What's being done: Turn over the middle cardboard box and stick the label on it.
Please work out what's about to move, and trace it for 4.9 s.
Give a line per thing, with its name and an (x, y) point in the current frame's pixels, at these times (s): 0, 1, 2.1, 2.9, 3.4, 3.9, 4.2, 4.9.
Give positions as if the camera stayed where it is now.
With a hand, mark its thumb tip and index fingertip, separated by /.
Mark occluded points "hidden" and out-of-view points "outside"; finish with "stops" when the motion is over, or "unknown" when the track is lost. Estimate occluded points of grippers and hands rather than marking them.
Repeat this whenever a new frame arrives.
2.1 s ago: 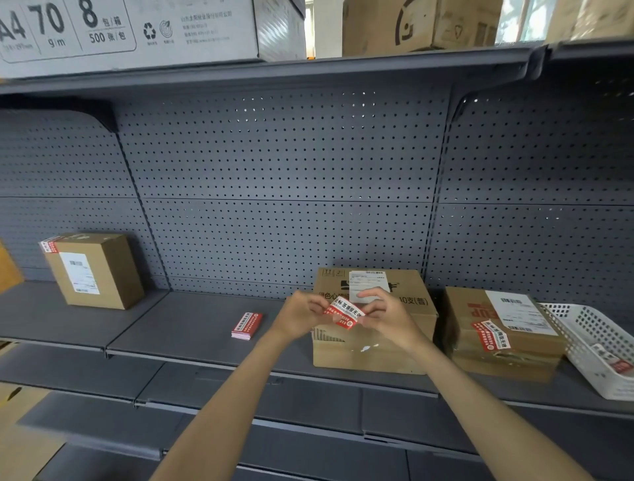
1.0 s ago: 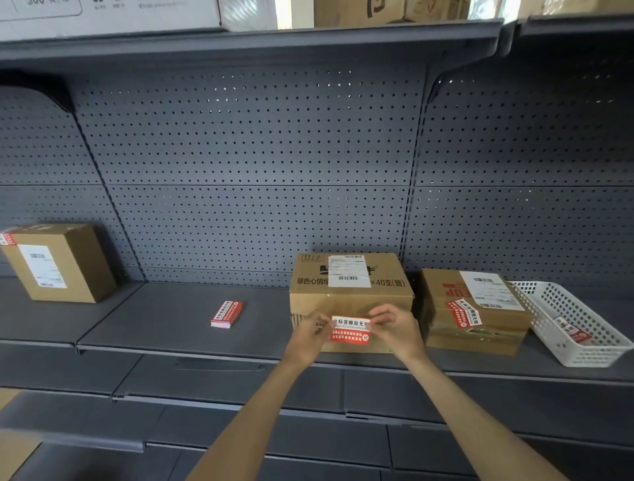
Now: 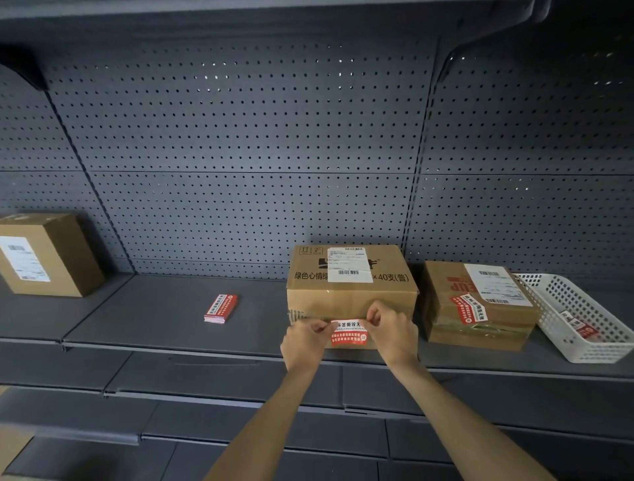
red and white label sticker: (349, 333) (347, 322) (344, 320) stops
left hand: (337, 322)/(329, 328) (338, 315)/(326, 323) (340, 321)/(329, 274) stops
right hand: (359, 320)/(371, 321) (360, 314)/(372, 294) (353, 320)/(371, 285) (356, 320)/(369, 280) (348, 318)/(366, 275) (344, 319)/(365, 276) (353, 325)/(368, 276) (358, 334)/(369, 276)

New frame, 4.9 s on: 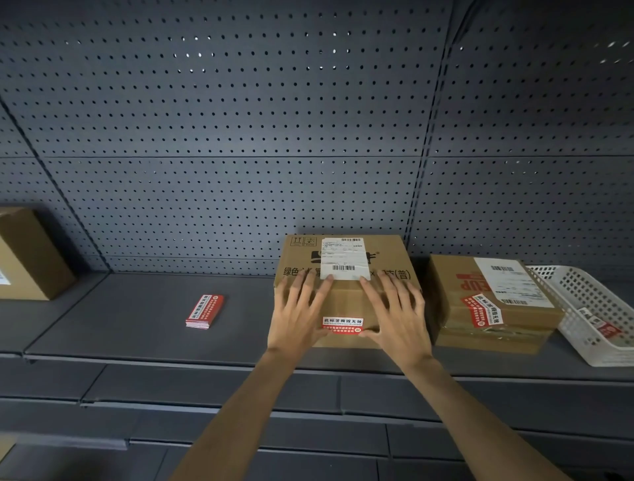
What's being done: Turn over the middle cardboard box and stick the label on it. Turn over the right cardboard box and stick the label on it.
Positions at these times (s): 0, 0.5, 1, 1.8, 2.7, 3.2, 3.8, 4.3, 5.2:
left hand: (332, 341)/(321, 278) (335, 340)/(322, 279) (330, 342)/(321, 280) (328, 327)/(320, 281) (294, 270)/(282, 266) (281, 276)/(279, 271) (413, 272)/(414, 273) (485, 294)/(478, 277) (495, 299)/(493, 287)
right hand: (358, 342)/(371, 276) (349, 335)/(370, 277) (349, 330)/(370, 279) (360, 323)/(371, 282) (415, 281)/(419, 267) (408, 283)/(406, 277) (494, 281)/(484, 280) (512, 302)/(508, 294) (510, 308)/(504, 298)

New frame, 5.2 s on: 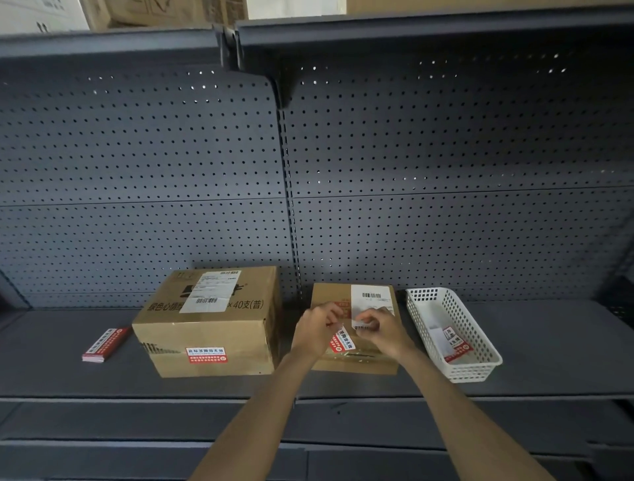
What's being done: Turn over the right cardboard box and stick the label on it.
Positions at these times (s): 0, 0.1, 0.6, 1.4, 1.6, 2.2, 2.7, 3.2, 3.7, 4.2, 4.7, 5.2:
left hand: (341, 325)/(342, 314) (340, 325)/(344, 316) (340, 330)/(340, 327) (332, 342)/(331, 328) (330, 345)/(330, 338) (331, 342)/(330, 339) (328, 346)/(328, 342) (331, 345)/(332, 336) (331, 349)/(331, 340) (331, 352)/(331, 342) (337, 344)/(334, 337) (339, 331)/(333, 319)
right hand: (358, 333)/(357, 323) (358, 333)/(357, 323) (358, 331)/(356, 323) (339, 342)/(340, 335) (342, 345)/(340, 335) (344, 345)/(343, 335) (343, 346)/(343, 336) (343, 348)/(343, 338) (344, 352)/(344, 341) (347, 349)/(344, 340) (351, 334)/(343, 327) (357, 337)/(356, 318)

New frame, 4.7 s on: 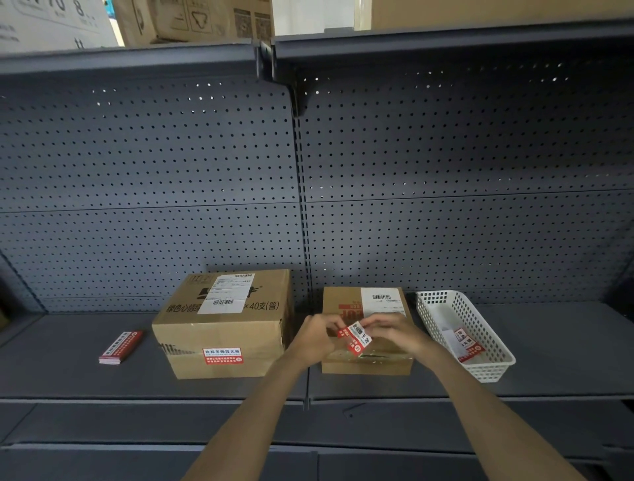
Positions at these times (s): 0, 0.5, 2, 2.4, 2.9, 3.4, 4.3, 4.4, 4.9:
red and white label sticker: (355, 338) (359, 328) (370, 371) (372, 365) (370, 363) (369, 358) stops
left hand: (353, 343)/(349, 337) (354, 330)/(349, 319) (359, 361)/(354, 346) (358, 353)/(355, 326) (350, 346)/(346, 333) (347, 349)/(347, 328) (346, 348)/(347, 333) (349, 351)/(349, 331) (347, 346)/(346, 335)
right hand: (366, 333)/(358, 327) (373, 336)/(371, 318) (383, 366)/(384, 364) (379, 355)/(381, 332) (380, 349)/(383, 317) (381, 347)/(384, 319) (384, 350)/(381, 312) (382, 351)/(382, 313) (379, 347)/(382, 312)

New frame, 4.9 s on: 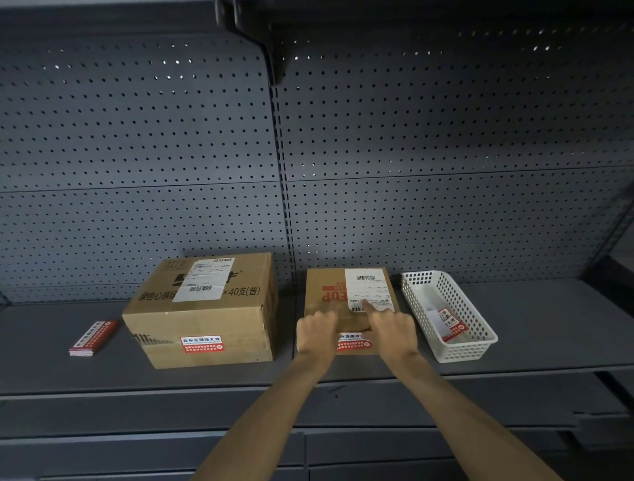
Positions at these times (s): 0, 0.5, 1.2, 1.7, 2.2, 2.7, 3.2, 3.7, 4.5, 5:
left hand: (332, 330)/(330, 318) (327, 328)/(331, 319) (328, 328)/(328, 312) (336, 334)/(339, 297) (345, 332)/(344, 289) (348, 342)/(342, 295) (332, 341)/(339, 295) (336, 348)/(338, 298) (347, 341)/(338, 305) (335, 329)/(345, 292)
right hand: (364, 330)/(367, 295) (361, 330)/(366, 293) (361, 342)/(370, 309) (367, 338)/(363, 298) (357, 343)/(360, 299) (353, 345)/(362, 301) (369, 359)/(362, 305) (366, 362)/(363, 306) (363, 344)/(361, 301) (370, 332)/(361, 297)

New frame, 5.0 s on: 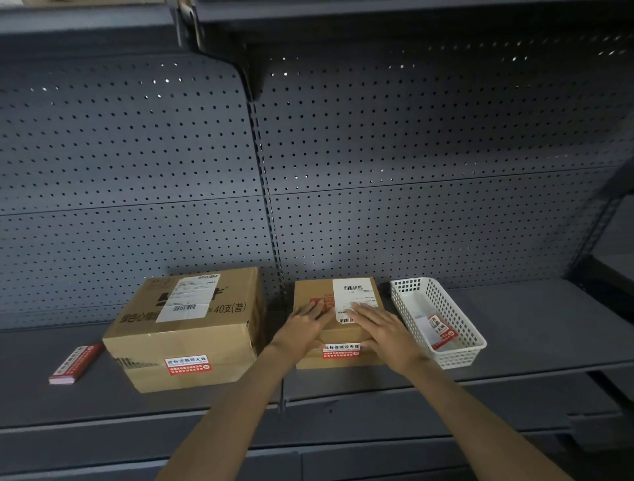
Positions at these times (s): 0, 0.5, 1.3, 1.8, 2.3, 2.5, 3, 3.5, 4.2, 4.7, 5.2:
red and white label sticker: (342, 350) (342, 350) (333, 366) hidden hidden hidden hidden hidden hidden hidden hidden
red and white label sticker: hidden hidden hidden hidden (328, 290) (329, 291) (329, 288) (336, 331) (333, 340) stops
left hand: (324, 342)/(333, 304) (318, 315)/(292, 307) (309, 323)/(298, 316) (317, 322)/(297, 321) (287, 309)/(284, 326) (299, 309)/(286, 315) (309, 326)/(291, 312) (320, 354)/(300, 334) (312, 320)/(309, 306) (332, 333)/(317, 310) (326, 327)/(329, 316)
right hand: (359, 343)/(349, 308) (369, 312)/(380, 294) (379, 319)/(390, 312) (388, 327)/(386, 315) (394, 315)/(391, 321) (386, 303)/(383, 308) (383, 315)/(386, 298) (383, 356)/(387, 318) (397, 306)/(389, 300) (337, 324)/(328, 318) (327, 321)/(326, 322)

